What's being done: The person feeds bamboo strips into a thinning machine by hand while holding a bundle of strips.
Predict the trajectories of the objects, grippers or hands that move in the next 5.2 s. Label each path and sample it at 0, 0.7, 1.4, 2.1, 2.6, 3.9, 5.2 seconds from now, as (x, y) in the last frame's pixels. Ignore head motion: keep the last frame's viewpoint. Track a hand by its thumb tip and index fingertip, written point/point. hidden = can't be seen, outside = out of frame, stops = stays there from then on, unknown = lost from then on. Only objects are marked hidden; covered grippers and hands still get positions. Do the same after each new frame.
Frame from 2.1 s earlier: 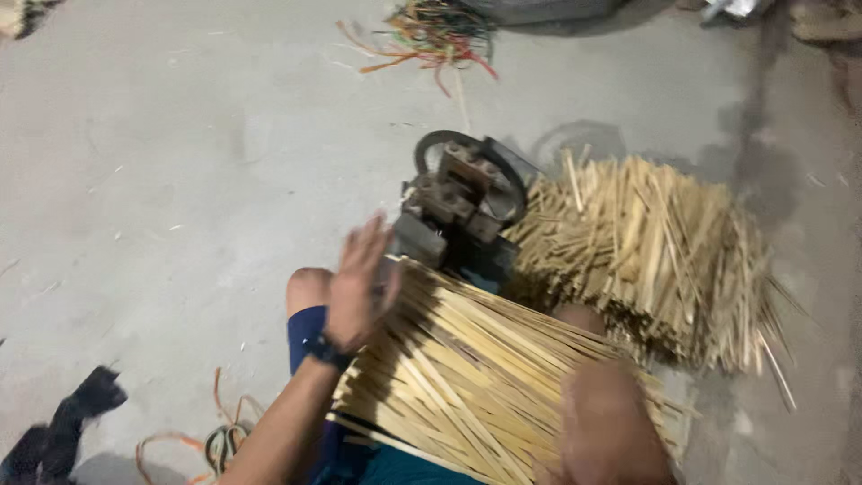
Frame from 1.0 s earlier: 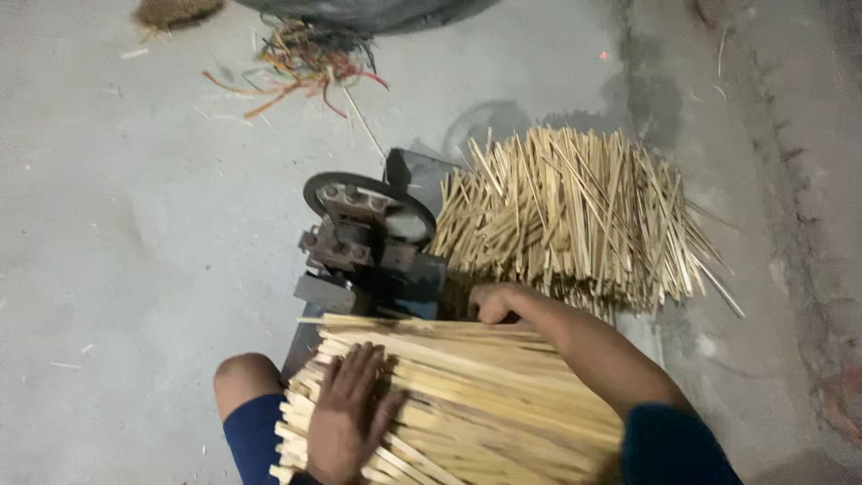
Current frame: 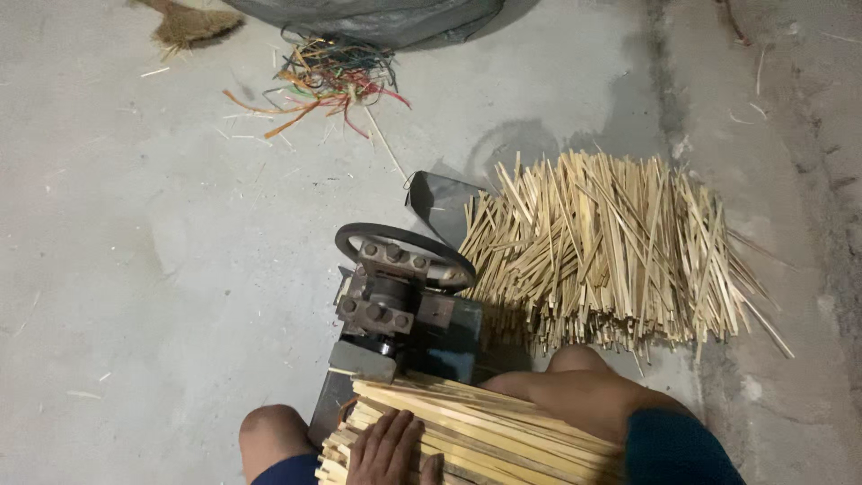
bundle of flat bamboo strips: (471, 434) (483, 449) (483, 439) (478, 457) (471, 446) stops
brown-streaked bamboo strip: hidden hidden hidden hidden (480, 334) (175, 251) (247, 255)
left hand: (432, 452)/(413, 420) (425, 448)/(407, 416) (413, 454)/(398, 418) (343, 389)/(348, 368) (277, 354)/(279, 340) (222, 287)/(234, 278) (289, 274)/(292, 281)
right hand: (476, 392)/(495, 401) (461, 353)/(471, 373) (489, 380)/(482, 371) (508, 401)/(504, 395) (546, 363)/(540, 362) (511, 406)/(514, 400) (490, 366)/(489, 363)

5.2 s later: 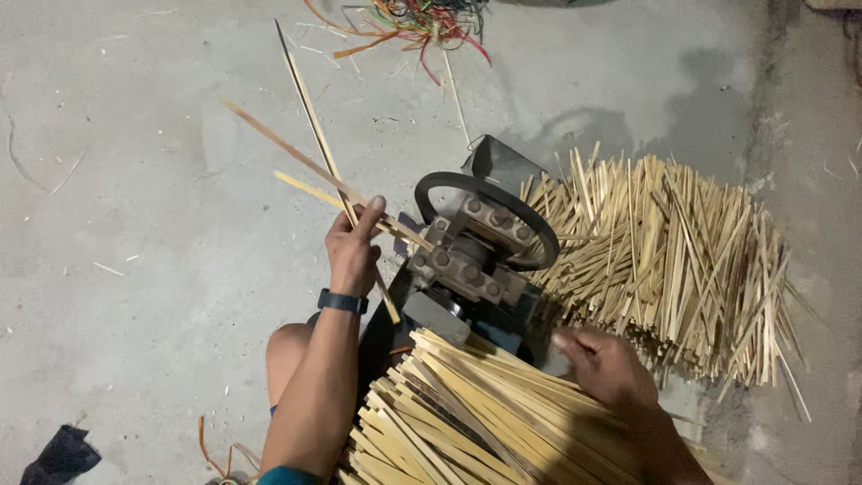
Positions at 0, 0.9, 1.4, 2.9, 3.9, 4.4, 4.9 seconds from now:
brown-streaked bamboo strip: (334, 172) (213, 166) (258, 148) (219, 136) (386, 177) (443, 155) (245, 198)
thin pale bamboo strip: (330, 178) (331, 145) (481, 125) (473, 150) (514, 154) (626, 186) outside
left hand: (373, 203)/(369, 211) (303, 209)/(323, 216) (371, 272)/(376, 276) (335, 267)/(360, 270) (370, 298)/(362, 265) (373, 325)/(375, 292) (246, 263)/(258, 258)
right hand: (555, 343)/(549, 340) (562, 377)/(563, 378) (553, 329)/(569, 291) (641, 218)/(575, 207) (468, 194)/(460, 184) (605, 185)/(594, 191) outside

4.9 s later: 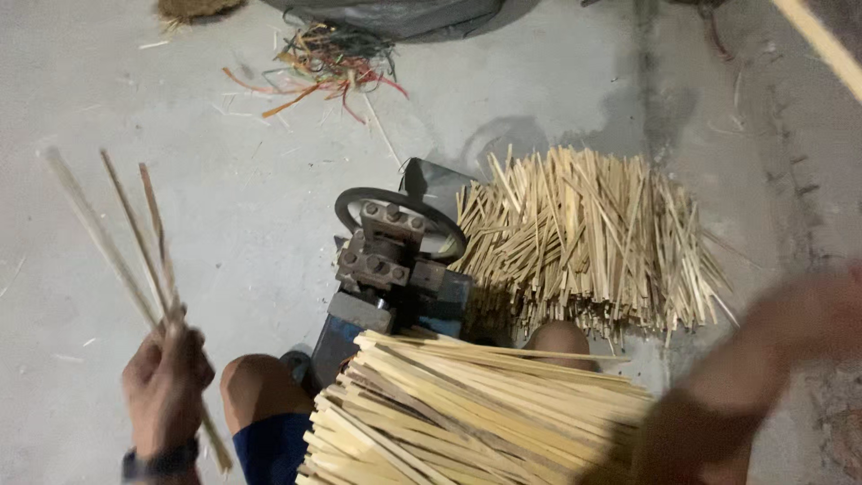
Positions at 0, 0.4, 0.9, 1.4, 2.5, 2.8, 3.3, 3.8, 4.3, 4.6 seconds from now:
brown-streaked bamboo strip: (164, 263) (183, 232) (192, 267) stops
thin pale bamboo strip: (822, 47) (462, 93) stops
pale bamboo strip: hidden hidden (532, 337) (539, 331) (269, 240) hidden hidden hidden hidden hidden
pale bamboo strip: hidden hidden hidden hidden hidden (552, 335) (542, 332) (207, 202) (241, 209) (216, 202)
dark-tipped bamboo strip: hidden hidden hidden hidden hidden hidden hidden hidden (555, 374) (578, 349)
left hand: (181, 327)/(195, 321) (209, 257)/(219, 260) (262, 254)/(254, 254) (284, 254)/(288, 256) (261, 264)/(268, 248) (386, 328)/(376, 308) (304, 251)/(304, 250) (289, 234)/(297, 226) (241, 237)/(265, 244) (228, 243)/(249, 251)
right hand: outside/(852, 164) (493, 380)/(493, 352) (543, 348)/(537, 340) (536, 337)/(533, 326) (475, 368)/(488, 340) (516, 325)/(512, 322) (514, 324)/(508, 326) (495, 371)/(500, 369) (517, 374)/(523, 377) (571, 348)/(576, 348)

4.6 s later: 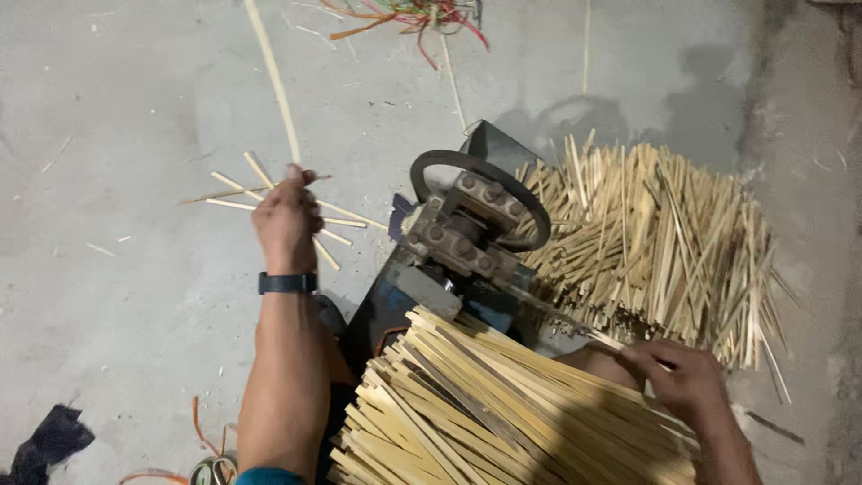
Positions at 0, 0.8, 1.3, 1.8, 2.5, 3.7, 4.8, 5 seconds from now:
dark-tipped bamboo strip: (633, 354) (275, 117) (288, 128) (322, 129) (195, 133) (298, 124) (299, 130) (335, 128)
pale bamboo strip: hidden hidden (587, 326) (510, 280) (304, 162) hidden hidden hidden
pale bamboo strip: hidden hidden hidden hidden (563, 360) (320, 149) hidden hidden
pale bamboo strip: hidden hidden hidden hidden hidden hidden (611, 334) (500, 274)
left hand: (293, 170)/(312, 183) (362, 171)/(371, 166) (316, 164)/(327, 169) (386, 190)/(382, 184) (287, 159)/(309, 162) (374, 183)/(374, 179) (372, 182)/(370, 188) (392, 189)/(389, 186)
right hand: (627, 352)/(628, 352) (552, 371)/(555, 366) (607, 348)/(608, 344) (557, 319)/(552, 306) (566, 371)/(569, 370) (566, 332)/(569, 320) (569, 315)/(560, 317) (556, 306)/(549, 302)

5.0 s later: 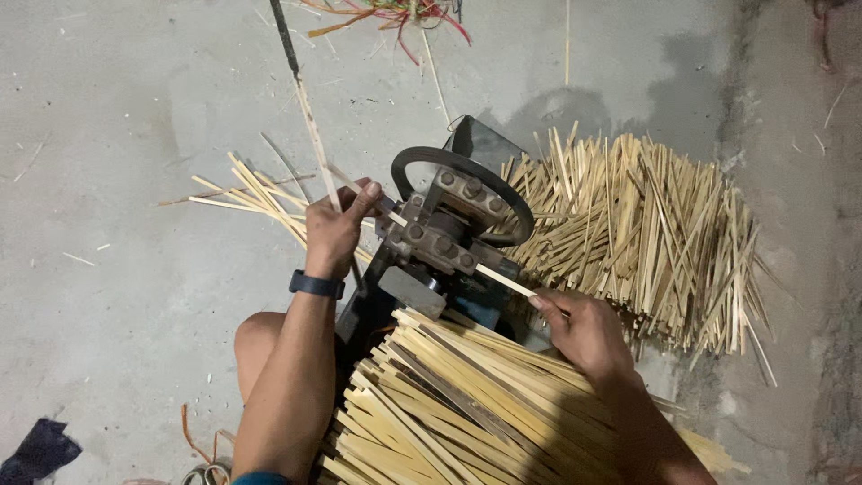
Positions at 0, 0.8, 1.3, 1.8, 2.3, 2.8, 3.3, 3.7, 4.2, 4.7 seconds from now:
dark-tipped bamboo strip: (312, 128) (220, 134) (286, 139) (220, 133) (279, 159) (263, 129) (274, 131) (278, 128) (308, 133) (581, 257)
pale bamboo strip: (485, 271) (270, 117) (308, 121) (241, 122) (265, 118) (284, 115) (288, 117) (293, 115) (324, 119) (311, 116)
pale bamboo strip: hidden (599, 339) (385, 214) (331, 167) hidden hidden hidden hidden hidden hidden
pale bamboo strip: hidden hidden hidden hidden (584, 317) (516, 285) hidden hidden hidden hidden
pale bamboo strip: hidden hidden hidden hidden hidden hidden hidden (603, 347) (482, 273) (609, 259)
left hand: (373, 188)/(370, 186) (289, 163)/(306, 176) (364, 181)/(368, 183) (322, 176)/(338, 182) (334, 201)/(353, 217) (338, 185)/(343, 203) (342, 184)/(345, 200) (344, 185)/(347, 201) (371, 188)/(371, 184) (447, 248)/(462, 241)
right hand: (540, 300)/(534, 296) (576, 322)/(569, 322) (548, 315)/(539, 312) (547, 332)/(547, 305) (589, 320)/(585, 317) (539, 297)/(533, 290) (543, 367)/(549, 364) (579, 339)/(577, 338) (531, 304)/(526, 298) (546, 320)/(572, 287)

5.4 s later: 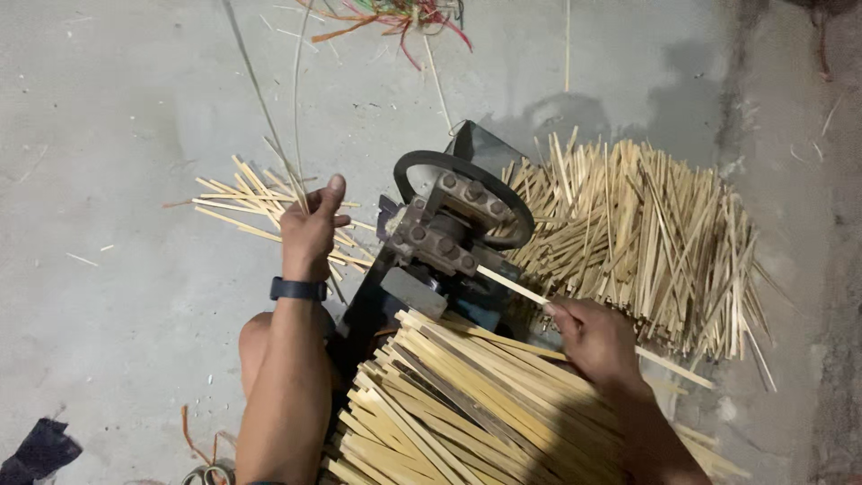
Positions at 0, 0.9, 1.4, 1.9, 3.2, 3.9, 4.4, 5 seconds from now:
dark-tipped bamboo strip: (273, 132) (239, 103) (253, 68) (366, 188) (121, 176) (253, 123) (292, 116) (158, 127)
pale bamboo strip: (296, 115) (287, 84) (279, 59) hidden hidden (247, 90) (301, 96) (151, 105)
pale bamboo strip: (590, 325) (302, 147) (357, 147) (418, 318) (176, 167) (287, 132) (317, 114) hidden
pale bamboo strip: hidden hidden hidden hidden (565, 321) (589, 310) (485, 265) (253, 112)
left hand: (340, 181)/(339, 198) (337, 170)/(336, 168) (326, 169)/(345, 175) (332, 349)/(331, 378) (216, 197)/(250, 203) (341, 173)/(351, 190) (373, 184)/(378, 197) (274, 152)/(296, 155)
right hand: (553, 310)/(548, 307) (538, 360)/(543, 341) (571, 325)/(598, 272) (593, 261)/(595, 273) (587, 341)/(579, 334) (597, 323)/(592, 316) (548, 306)/(544, 295) (576, 332)/(566, 325)

